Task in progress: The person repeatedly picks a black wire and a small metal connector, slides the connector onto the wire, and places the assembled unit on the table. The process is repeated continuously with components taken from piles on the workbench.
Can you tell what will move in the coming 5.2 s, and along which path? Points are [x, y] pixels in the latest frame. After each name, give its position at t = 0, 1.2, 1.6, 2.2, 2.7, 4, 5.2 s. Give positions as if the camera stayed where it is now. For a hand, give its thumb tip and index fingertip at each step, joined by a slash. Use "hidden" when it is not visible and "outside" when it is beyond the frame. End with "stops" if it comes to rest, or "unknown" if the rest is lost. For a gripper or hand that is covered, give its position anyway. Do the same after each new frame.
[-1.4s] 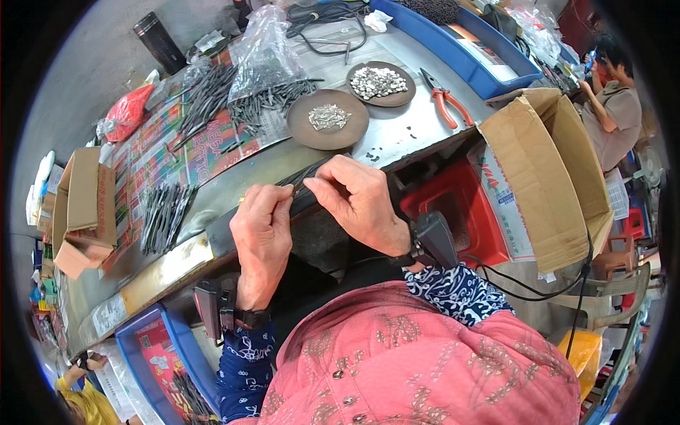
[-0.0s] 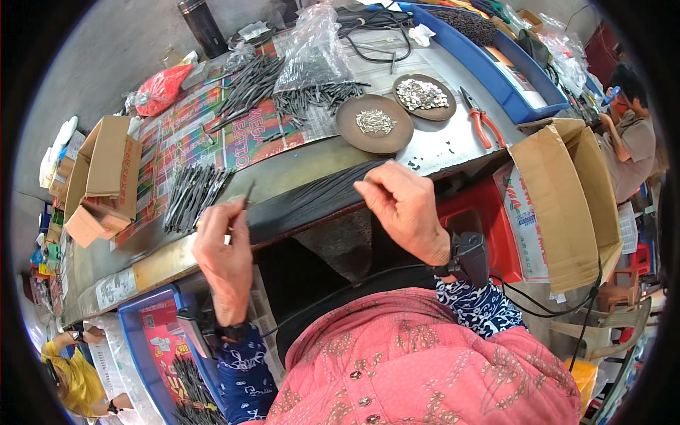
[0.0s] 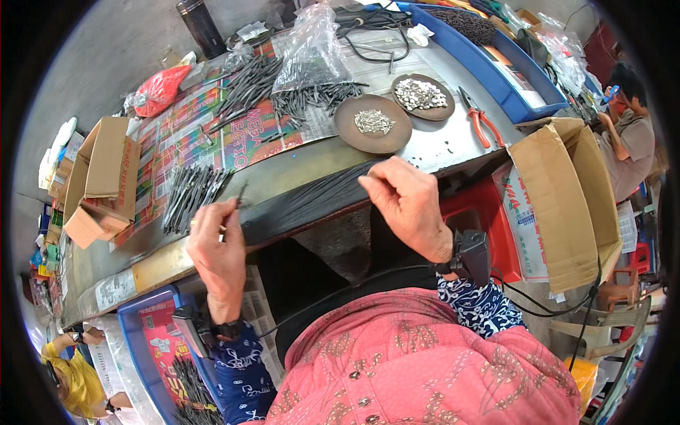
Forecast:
thin black wire piece: hidden hidden hidden [196, 128] [205, 116] [341, 224] [338, 224]
small metal connector: hidden hidden [377, 148] [377, 148] [375, 155] [341, 205] [339, 209]
left hand: [234, 213]/[233, 206] [237, 174]/[234, 173] [198, 140]/[197, 139] [200, 136]/[190, 138] [201, 129]/[195, 133] [343, 237]/[341, 221] [340, 243]/[332, 223]
right hand: [365, 179]/[375, 177] [379, 160]/[384, 141] [380, 160]/[384, 142] [383, 162]/[388, 138] [383, 164]/[383, 147] [348, 204]/[348, 196] [347, 208]/[348, 205]

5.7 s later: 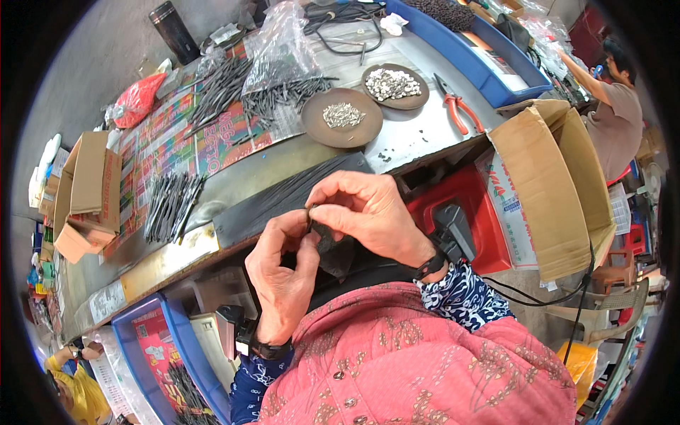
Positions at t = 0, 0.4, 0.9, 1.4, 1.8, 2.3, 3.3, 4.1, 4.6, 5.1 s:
thin black wire piece: [309, 221] [313, 202] [291, 204] [292, 205] [295, 207] [296, 206] [293, 219] [298, 229] [298, 231] [308, 224]
small metal connector: [308, 210] [315, 198] [292, 202] [294, 202] [296, 205] [296, 203] hidden [299, 220] [299, 223] [309, 219]
short black sleeve piece: hidden hidden hidden hidden hidden [278, 122] [293, 215] [300, 214] [299, 219] [309, 215]
left hand: [311, 233]/[304, 216] [313, 207]/[313, 202] [288, 203]/[286, 210] [290, 206]/[291, 209] [294, 210]/[292, 212] [294, 210]/[292, 212] [287, 223]/[292, 223] [291, 232]/[294, 233] [294, 233]/[297, 237] [303, 227]/[306, 230]
right hand: [317, 212]/[310, 206] [323, 201]/[320, 191] [384, 113]/[387, 106] [322, 117]/[321, 107] [279, 129]/[285, 123] [283, 124]/[287, 123] [303, 212]/[299, 206] [299, 199]/[299, 201] [296, 208]/[298, 209] [309, 205]/[306, 201]

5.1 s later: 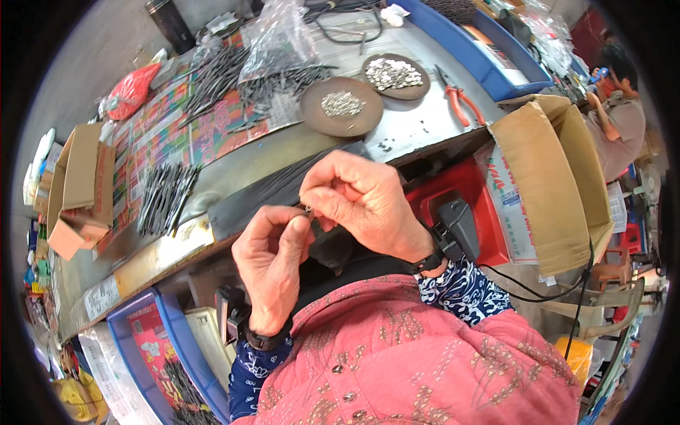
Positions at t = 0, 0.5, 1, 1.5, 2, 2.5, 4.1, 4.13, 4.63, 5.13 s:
orange-handled pliers: [455, 95] [454, 91] [458, 95] [300, 157] [305, 159] [324, 148] [448, 90] stops
thin black wire piece: [307, 215] [275, 181] [274, 173] [282, 175] [291, 175] [290, 175] [284, 183] [285, 183] [297, 190] [304, 199]
small metal connector: [308, 209] [276, 175] [274, 166] [283, 170] [292, 170] [291, 170] hidden hidden hidden hidden
short black sleeve piece: [308, 205] [276, 168] [275, 159] [282, 166] [293, 166] [293, 162] [288, 170] [289, 170] [301, 170] [309, 175]
small silver-white cap: hidden hidden hidden hidden hidden hidden hidden hidden [394, 105] [308, 199]
left hand: [301, 218]/[304, 221] [271, 188]/[274, 186] [275, 178]/[275, 172] [278, 177]/[282, 174] [285, 177]/[287, 177] [284, 176]/[287, 178] [281, 187]/[280, 182] [283, 188]/[281, 183] [296, 199]/[292, 184] [299, 208]/[300, 194]
right hand: [309, 195]/[305, 191] [447, 101]/[460, 90] [457, 99]/[468, 90] [315, 175]/[317, 151] [314, 172]/[315, 156] [339, 167]/[347, 157] [403, 104]/[416, 92] [403, 104]/[414, 93] [399, 107]/[400, 103] [317, 201]/[318, 189]

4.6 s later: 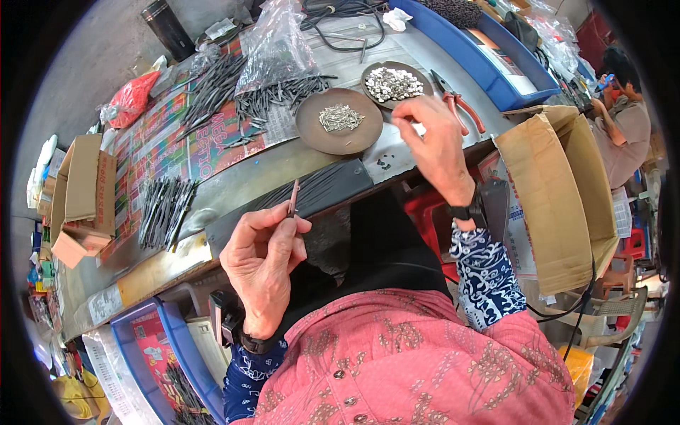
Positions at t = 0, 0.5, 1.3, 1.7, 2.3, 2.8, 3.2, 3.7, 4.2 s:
thin black wire piece: [291, 212] [298, 223] [293, 229] [288, 232] [282, 230] [283, 231] [280, 233] [277, 228] [286, 224]
short black sleeve piece: [295, 191] [302, 199] [298, 204] [297, 213] [284, 208] [286, 207] [284, 211] [283, 211] [290, 210]
small silver-white cap: [394, 118] [301, 224] [295, 226] [291, 233] [283, 229] [284, 225] hidden hidden hidden
left hand: [290, 221]/[287, 206] [293, 232]/[294, 218] [290, 238]/[290, 222] [284, 237]/[285, 227] [279, 238]/[278, 229] [280, 238]/[279, 230] [278, 242]/[277, 229] [277, 244]/[276, 231] [284, 244]/[281, 238]
right hand: [399, 121]/[400, 116] [311, 226]/[311, 214] [300, 232]/[308, 209] [303, 228]/[314, 204] [289, 232]/[293, 221] [286, 228]/[302, 212] [285, 217]/[295, 158] [274, 236]/[287, 189] [279, 226]/[301, 231]

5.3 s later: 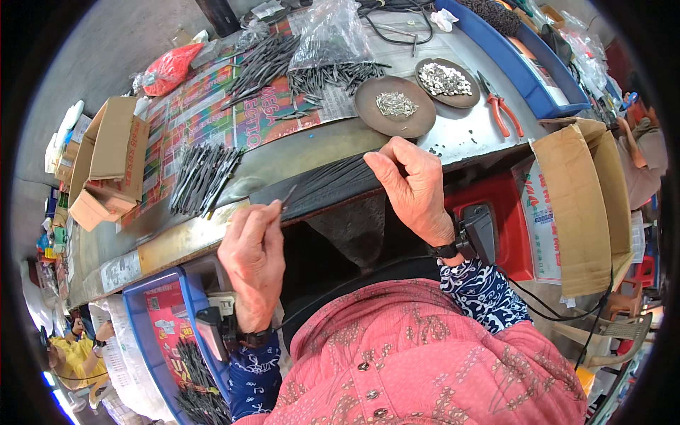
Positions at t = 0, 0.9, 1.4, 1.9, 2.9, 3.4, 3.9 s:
thin black wire piece: [284, 203] [307, 172] [181, 171] hidden hidden hidden hidden
short black sleeve piece: [291, 192] [317, 162] hidden hidden hidden hidden hidden
left hand: [275, 218]/[276, 208] [297, 183]/[301, 178] [185, 180]/[184, 175] [180, 174]/[179, 169] [240, 106]/[237, 99] [248, 107]/[242, 101] [247, 99]/[247, 93]
right hand: [364, 158]/[385, 167] [368, 169]/[385, 172] [406, 147]/[415, 143] [404, 143]/[406, 130] [406, 143]/[411, 138] stops

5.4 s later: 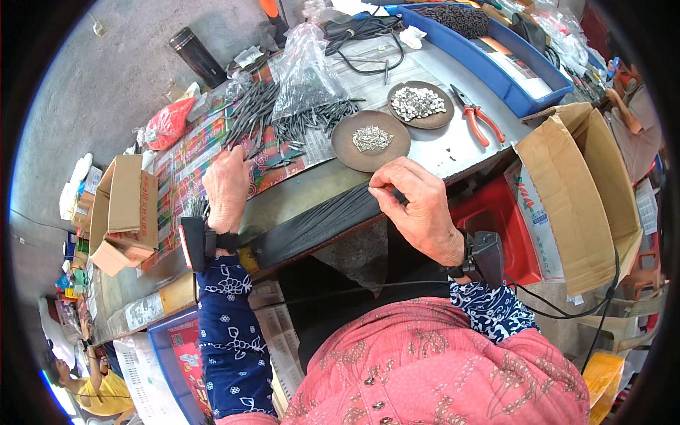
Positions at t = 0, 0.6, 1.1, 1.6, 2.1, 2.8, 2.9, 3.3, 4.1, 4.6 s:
small metal connector: [370, 188] [365, 190] [364, 190] [363, 191] [363, 191] [362, 191] [362, 192] [353, 190] hidden hidden
thin black wire piece: hidden hidden hidden hidden hidden [249, 137] [247, 136] [233, 146] [257, 174] [254, 205]
left hand: [250, 161]/[239, 160] [247, 159]/[241, 158] [246, 152]/[242, 146] [240, 151]/[240, 141] [251, 155]/[251, 148] [245, 148]/[246, 139] [243, 149]/[245, 140] [231, 155]/[236, 148] [254, 185]/[261, 175] [255, 215]/[254, 203]
right hand: [376, 190]/[381, 185] [373, 191]/[376, 185] [371, 191]/[374, 186] [369, 193]/[374, 189] [369, 193]/[374, 188] [370, 194]/[373, 190] [370, 194]/[373, 190] [359, 193]/[363, 187] [308, 198]/[309, 194] [319, 201]/[318, 196]

